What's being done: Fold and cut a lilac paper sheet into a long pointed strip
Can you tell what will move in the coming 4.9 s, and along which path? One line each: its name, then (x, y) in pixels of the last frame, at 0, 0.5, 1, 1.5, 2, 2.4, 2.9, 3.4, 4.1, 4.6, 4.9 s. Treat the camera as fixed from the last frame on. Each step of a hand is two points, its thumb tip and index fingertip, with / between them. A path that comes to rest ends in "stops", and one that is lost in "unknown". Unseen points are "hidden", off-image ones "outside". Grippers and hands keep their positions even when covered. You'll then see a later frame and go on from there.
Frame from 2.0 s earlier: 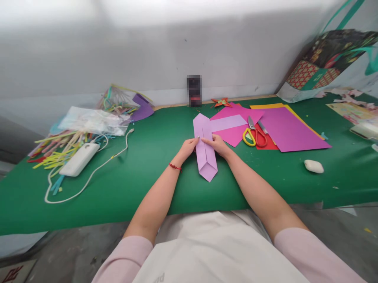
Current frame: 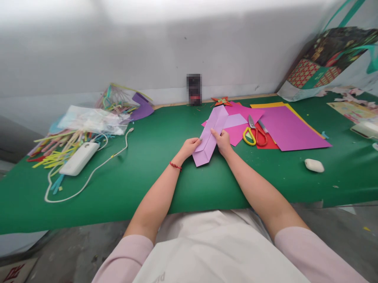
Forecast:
folded lilac paper strip: (210, 136) (210, 136) (211, 136) (210, 135) (209, 129) (204, 139) (197, 129) (205, 141) stops
red and yellow handled scissors: (254, 132) (254, 132) (254, 132) (254, 132) (254, 132) (254, 132) (254, 132) (251, 128) (253, 128) (230, 123) (212, 127)
left hand: (204, 139)/(197, 146) (202, 139)/(196, 146) (202, 140)/(196, 147) (199, 137)/(195, 146) (200, 137)/(196, 145) (197, 134)/(197, 142) (169, 129)/(165, 126) (204, 148)/(206, 141) (200, 146)/(206, 141) (200, 146)/(200, 138) (199, 146)/(200, 138)
right hand: (210, 129)/(210, 130) (211, 129)/(210, 130) (211, 129)/(211, 130) (210, 128)/(208, 129) (205, 133)/(205, 129) (202, 143)/(200, 136) (214, 139)/(211, 130) (246, 129)/(246, 126) (248, 127)/(256, 124) (219, 119)/(221, 120) (204, 130)/(205, 127)

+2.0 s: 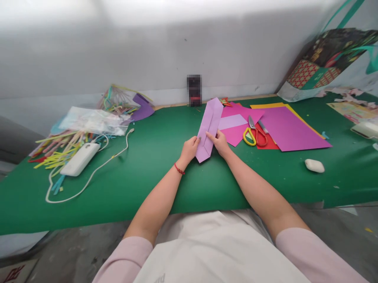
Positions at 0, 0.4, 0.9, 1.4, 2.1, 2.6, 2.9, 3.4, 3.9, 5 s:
folded lilac paper strip: (210, 130) (204, 139) (197, 130) (205, 141) stops
red and yellow handled scissors: (253, 133) (253, 133) (253, 133) (252, 128) (253, 128) (230, 123) (212, 128) (201, 131) (220, 128) (205, 129)
left hand: (200, 138)/(197, 146) (198, 134)/(197, 142) (169, 129)/(166, 126) (205, 148)/(206, 141) (200, 146)/(206, 142) (200, 146)/(201, 138) stops
right hand: (205, 133)/(205, 130) (202, 143)/(200, 136) (214, 139)/(212, 130) (246, 130)/(246, 126) (249, 127)/(257, 124) (219, 120)/(221, 121) (204, 130)/(205, 127) (199, 137)/(197, 134) (215, 134)/(214, 129) (198, 131)/(199, 128)

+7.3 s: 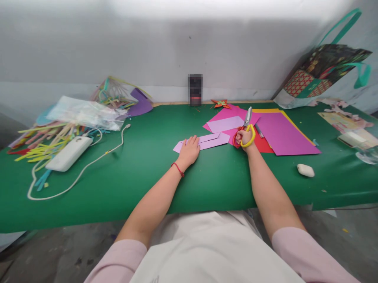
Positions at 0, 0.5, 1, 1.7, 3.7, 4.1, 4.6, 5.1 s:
red and yellow handled scissors: (246, 129) (252, 130) (250, 130) (250, 131) hidden (212, 118) (207, 123) (229, 122)

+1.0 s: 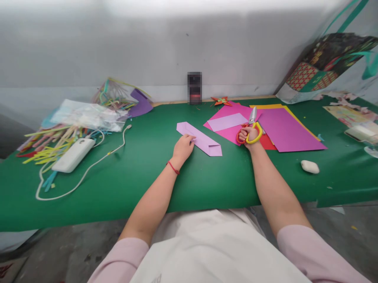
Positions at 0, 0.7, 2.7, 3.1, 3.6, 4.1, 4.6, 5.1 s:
folded lilac paper strip: (200, 139) (204, 145) (201, 145) (201, 145) (201, 146) (202, 146) (202, 145) (204, 147)
red and yellow handled scissors: (251, 127) (251, 128) hidden (211, 116) (207, 121) (229, 120) (240, 128) (240, 129)
left hand: (192, 142)/(197, 139) (196, 146)/(196, 138) (197, 150)/(193, 141) (197, 150)/(193, 141) (197, 150)/(194, 141) (197, 150)/(193, 141) (196, 148)/(195, 142) (198, 152)/(194, 150)

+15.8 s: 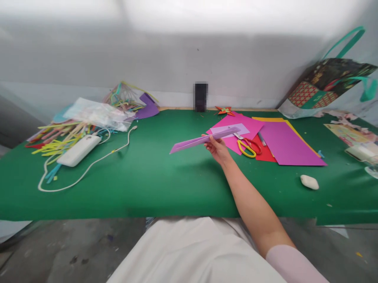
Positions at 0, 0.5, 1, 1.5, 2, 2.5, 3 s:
folded lilac paper strip: (206, 139) (212, 133) (195, 142) (197, 141) (197, 140) (202, 137) (197, 150)
right hand: (208, 136)/(206, 137) (220, 128)/(218, 131) (202, 137)/(201, 139) (203, 137)/(204, 139) (203, 136)/(205, 140) (205, 135)/(204, 137) (194, 152)/(188, 148)

